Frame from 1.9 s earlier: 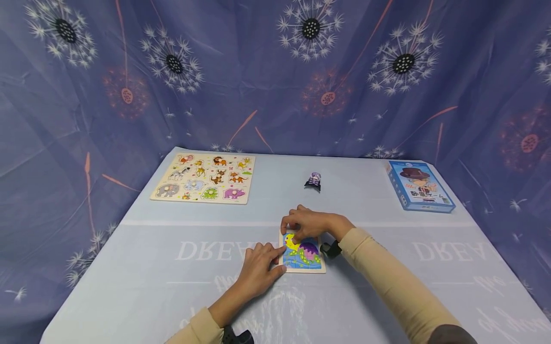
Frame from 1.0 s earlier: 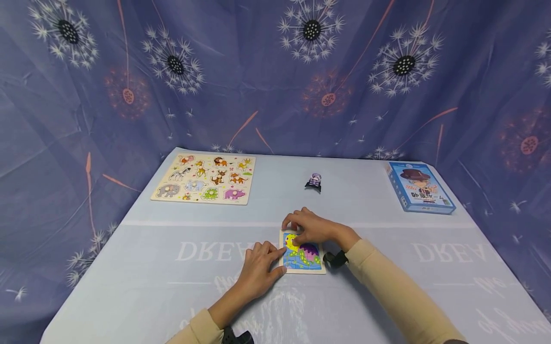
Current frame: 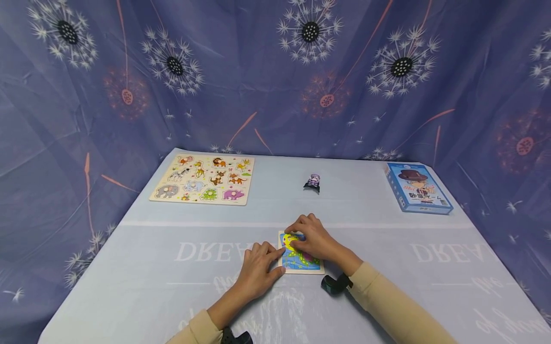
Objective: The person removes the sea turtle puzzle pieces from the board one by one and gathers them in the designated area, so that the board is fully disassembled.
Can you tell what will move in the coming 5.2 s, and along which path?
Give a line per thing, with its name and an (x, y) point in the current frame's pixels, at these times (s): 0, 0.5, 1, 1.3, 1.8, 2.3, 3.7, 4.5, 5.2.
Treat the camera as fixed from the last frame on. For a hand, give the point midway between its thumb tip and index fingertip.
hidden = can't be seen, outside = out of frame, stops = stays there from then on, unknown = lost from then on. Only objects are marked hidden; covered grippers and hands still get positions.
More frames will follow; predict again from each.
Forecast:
blue corner puzzle piece with yellow patch: (288, 238) (288, 237) (289, 237) (289, 237) (290, 235) (319, 229) (354, 233) stops
right hand: (288, 240) (288, 240) (290, 238) (289, 238) (291, 236) (323, 231) (357, 234) (308, 239) (298, 244)

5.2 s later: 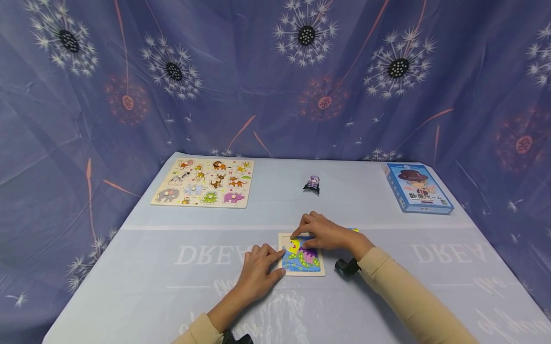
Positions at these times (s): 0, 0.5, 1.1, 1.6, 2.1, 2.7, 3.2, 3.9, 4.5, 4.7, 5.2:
blue and yellow edge puzzle piece: (300, 242) (300, 242) (300, 242) (300, 242) (300, 241) (300, 242) (300, 242) (300, 242) (302, 240) (314, 236) (361, 233)
left hand: (285, 264) (296, 266) stops
right hand: (297, 246) (297, 246) (297, 246) (298, 246) (301, 244) (303, 245) (302, 244) (301, 244) (306, 243) (317, 239) (365, 236)

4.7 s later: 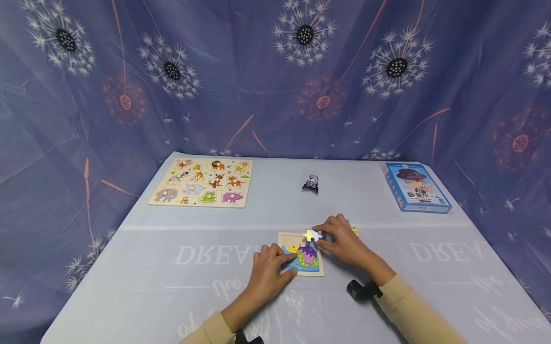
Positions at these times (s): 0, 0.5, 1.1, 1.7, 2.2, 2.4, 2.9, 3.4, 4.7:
blue and yellow edge puzzle piece: (313, 235) (360, 232) (366, 233) stops
left hand: (297, 266) (297, 266) (297, 266) (297, 266) (297, 265) (297, 266) (307, 266) stops
right hand: (316, 239) (363, 235) (372, 235) (370, 234) (322, 243) (314, 244) stops

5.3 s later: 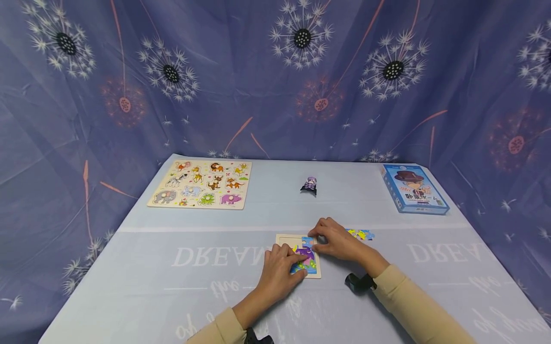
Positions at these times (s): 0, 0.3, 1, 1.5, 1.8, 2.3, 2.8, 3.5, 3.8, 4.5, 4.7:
blue corner puzzle piece with purple tab: (308, 242) (308, 241) (328, 234) (369, 232) (380, 235) stops
left hand: (308, 267) (308, 267) (308, 266) (308, 267) (308, 267) (308, 267) (307, 268) (283, 262) (276, 258) (281, 256) (281, 256)
right hand: (311, 245) (311, 244) (334, 236) (376, 235) (388, 236) (390, 237) (387, 235) (347, 239) (324, 247) (297, 253) (294, 255)

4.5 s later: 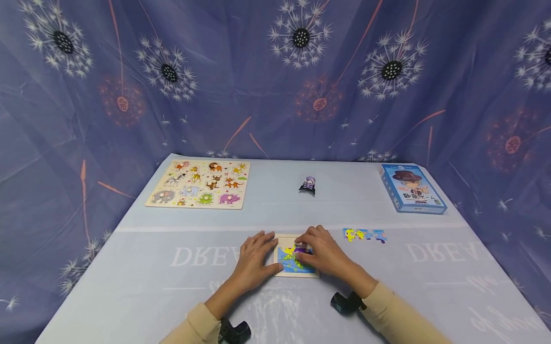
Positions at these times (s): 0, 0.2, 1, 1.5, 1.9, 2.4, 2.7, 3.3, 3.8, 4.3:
blue puzzle piece with yellow turtle chin: (286, 253) (286, 253) (286, 253) (285, 253) (285, 253) (285, 253) (285, 252) (297, 246) (331, 246) (354, 248)
right hand: (296, 253) (293, 255) (287, 258) (286, 257) (287, 258) (286, 256) (287, 256) (301, 250) (334, 251) (358, 252)

